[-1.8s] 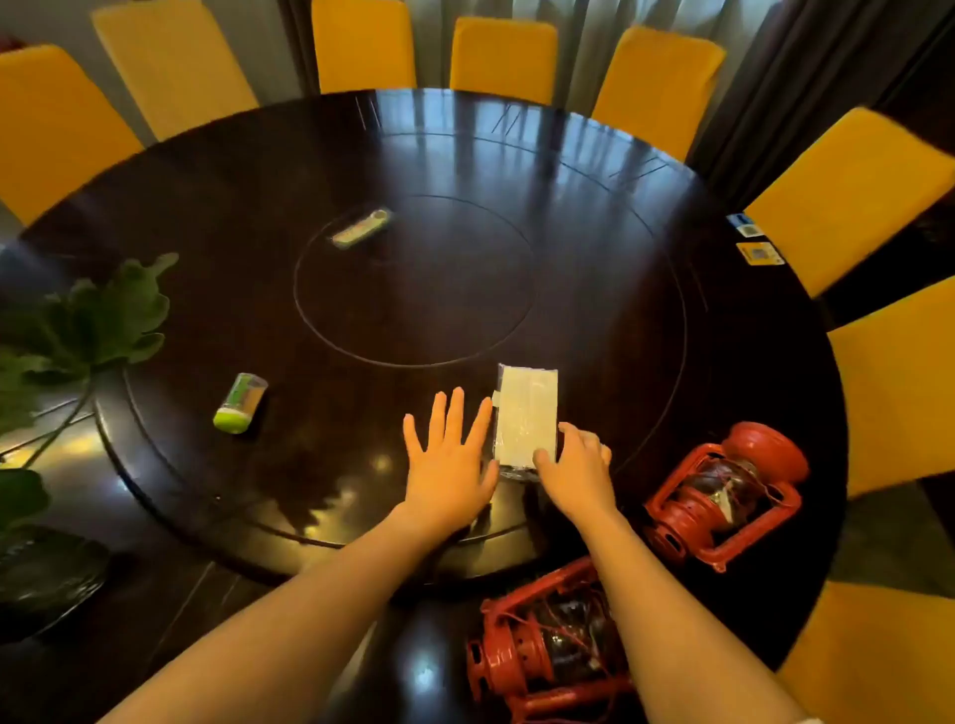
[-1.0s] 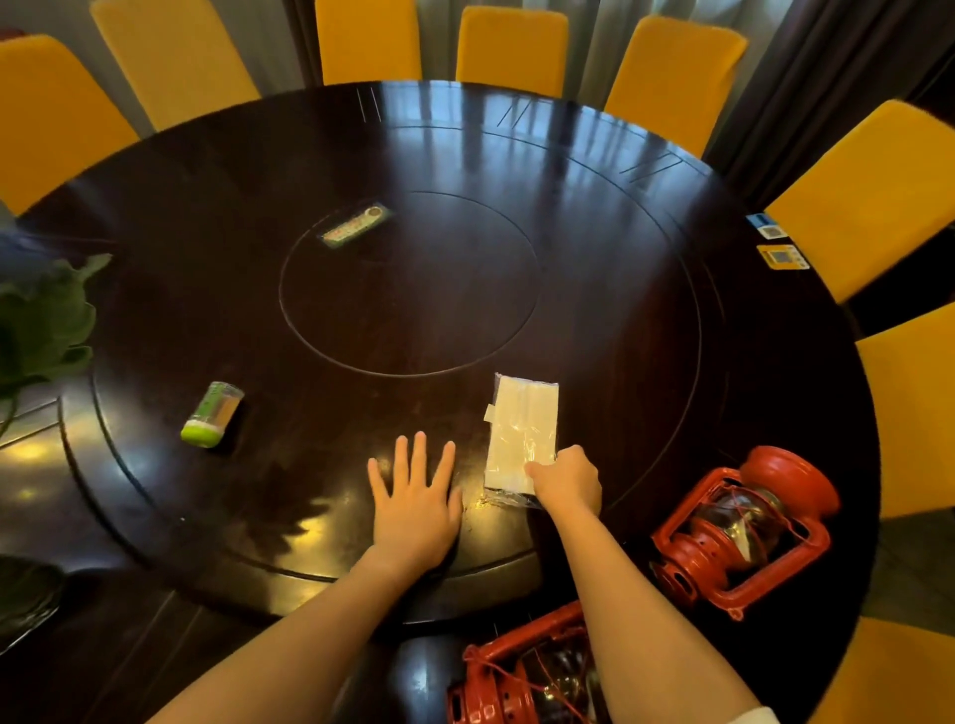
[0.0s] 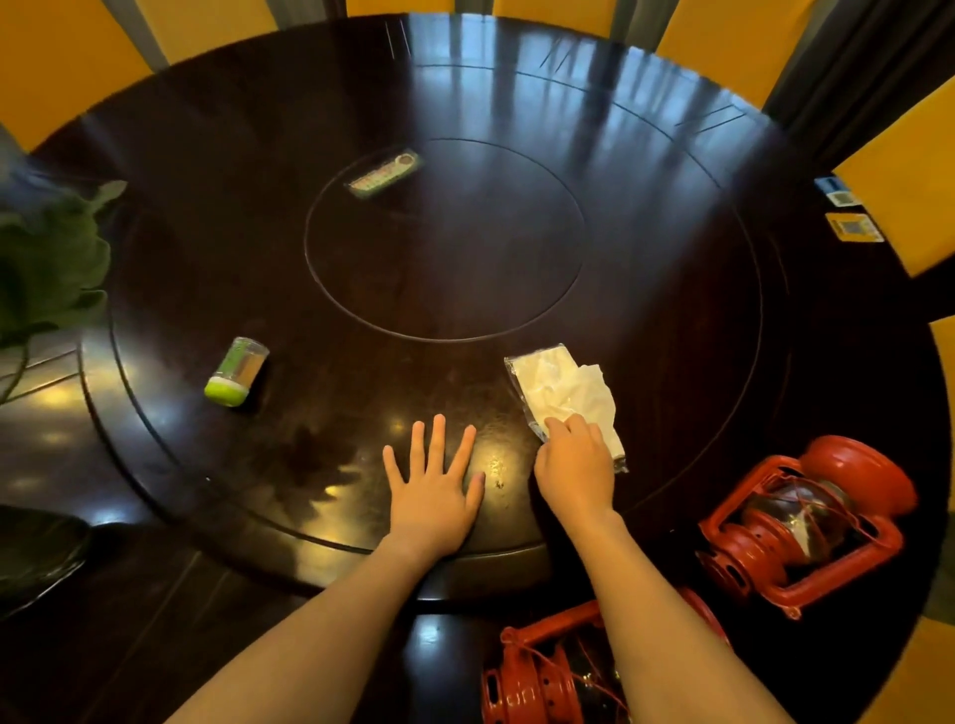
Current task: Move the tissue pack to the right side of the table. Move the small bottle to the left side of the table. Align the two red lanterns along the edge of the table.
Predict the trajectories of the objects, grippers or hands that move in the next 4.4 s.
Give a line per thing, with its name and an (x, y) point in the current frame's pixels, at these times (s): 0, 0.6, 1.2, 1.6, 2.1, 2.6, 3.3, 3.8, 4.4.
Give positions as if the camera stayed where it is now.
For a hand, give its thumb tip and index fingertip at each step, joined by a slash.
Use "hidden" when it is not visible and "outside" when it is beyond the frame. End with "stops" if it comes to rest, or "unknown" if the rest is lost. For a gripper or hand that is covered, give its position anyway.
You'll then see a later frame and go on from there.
small bottle with green cap: (236, 372) (236, 372) (214, 349) (211, 353) (207, 369) (198, 368) (209, 378) stops
left hand: (479, 469)/(464, 423) (349, 438)/(343, 402) (234, 383)/(207, 350) (213, 375)/(188, 353) (212, 375)/(200, 337) (225, 387)/(186, 334) (420, 505)/(419, 458) (420, 502)/(421, 450) (422, 500)/(421, 450)
right hand: (548, 441)/(546, 427) (385, 450)/(402, 410) (352, 464)/(378, 417) (351, 464)/(378, 414) (347, 462)/(375, 412) (347, 461)/(373, 411) (445, 621)/(463, 578) outside/(455, 723) (780, 635)/(770, 533)

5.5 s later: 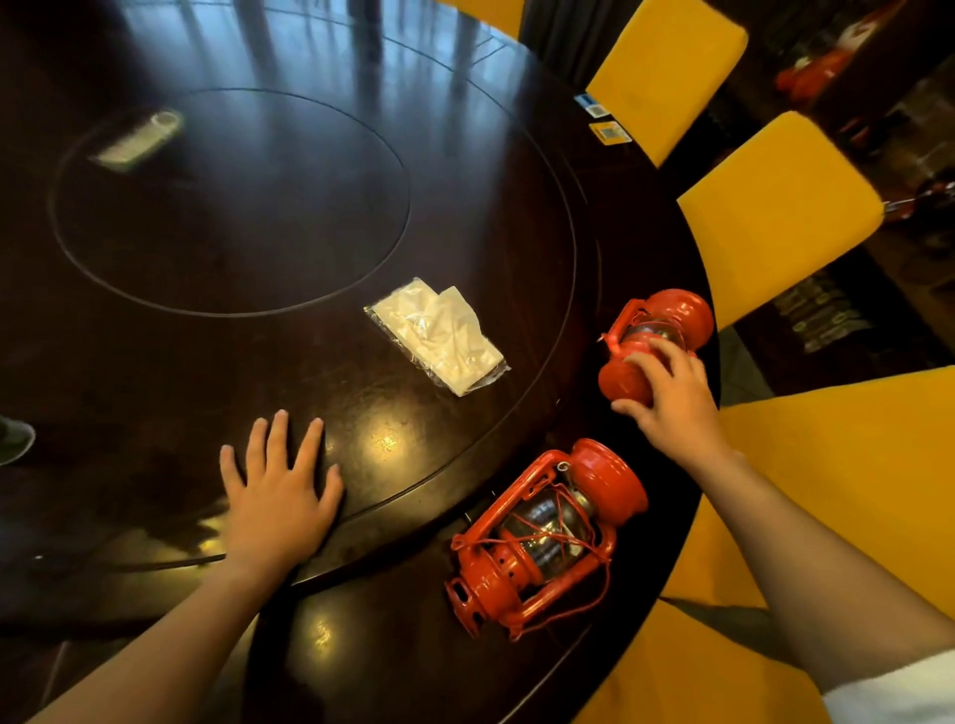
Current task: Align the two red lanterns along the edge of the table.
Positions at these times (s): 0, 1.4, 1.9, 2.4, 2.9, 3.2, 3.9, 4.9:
larger red lantern: (546, 536) (546, 536) (546, 536) (546, 531) (549, 533) (547, 538) (581, 476) (628, 474)
left hand: (333, 467)/(311, 422) (333, 469)/(311, 425) (333, 467)/(312, 424) (325, 469)/(307, 422) (307, 474)/(289, 424) stops
right hand: (618, 408)/(633, 361) (824, 323)/(822, 328) (456, 635)/(468, 542) (501, 610)/(468, 551) (504, 605)/(472, 561) (510, 626)/(470, 573) (554, 503)/(605, 428) (641, 487)/(718, 438)

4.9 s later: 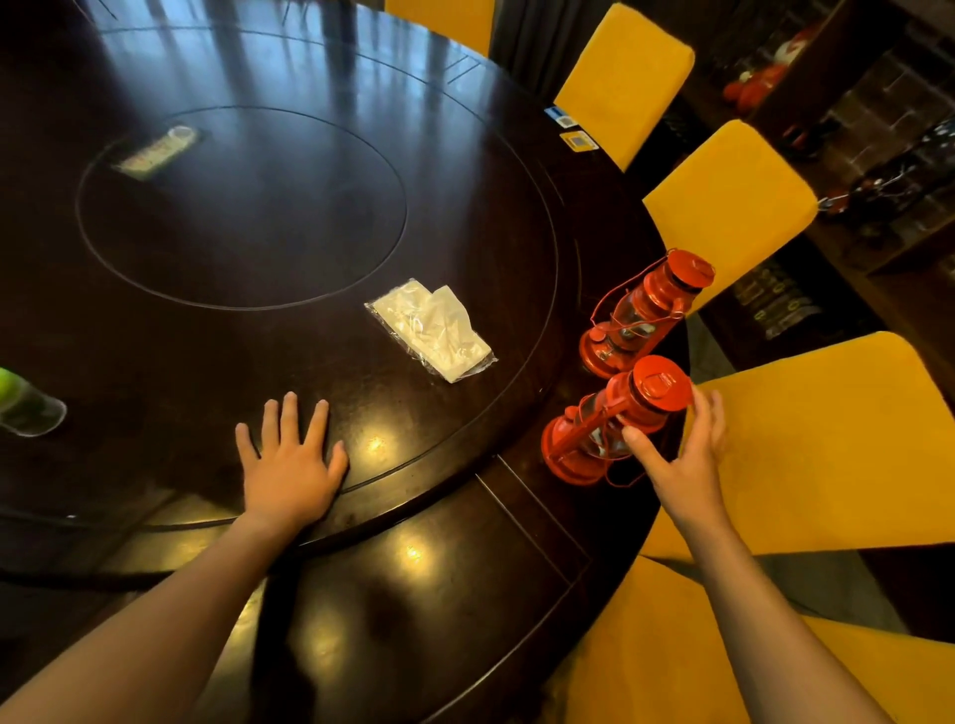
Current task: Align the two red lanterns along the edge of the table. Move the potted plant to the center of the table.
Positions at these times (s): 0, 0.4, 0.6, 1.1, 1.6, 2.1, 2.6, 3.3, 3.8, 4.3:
leafy plant in glass vase: hidden outside outside outside outside outside (128, 288) (247, 126) (250, 148) (253, 154)
left hand: (337, 439)/(317, 398) (327, 449)/(302, 404) (265, 504)/(226, 454) outside outside outside (89, 315)/outside (237, 132)/(185, 87) (243, 146)/(198, 107) (250, 147)/(206, 110)
right hand: (625, 427)/(685, 385) (426, 484)/(449, 411) (310, 503)/(325, 408) outside outside outside (79, 306)/(173, 230) (247, 124)/(278, 88) (249, 147)/(278, 115) (255, 149)/(284, 117)

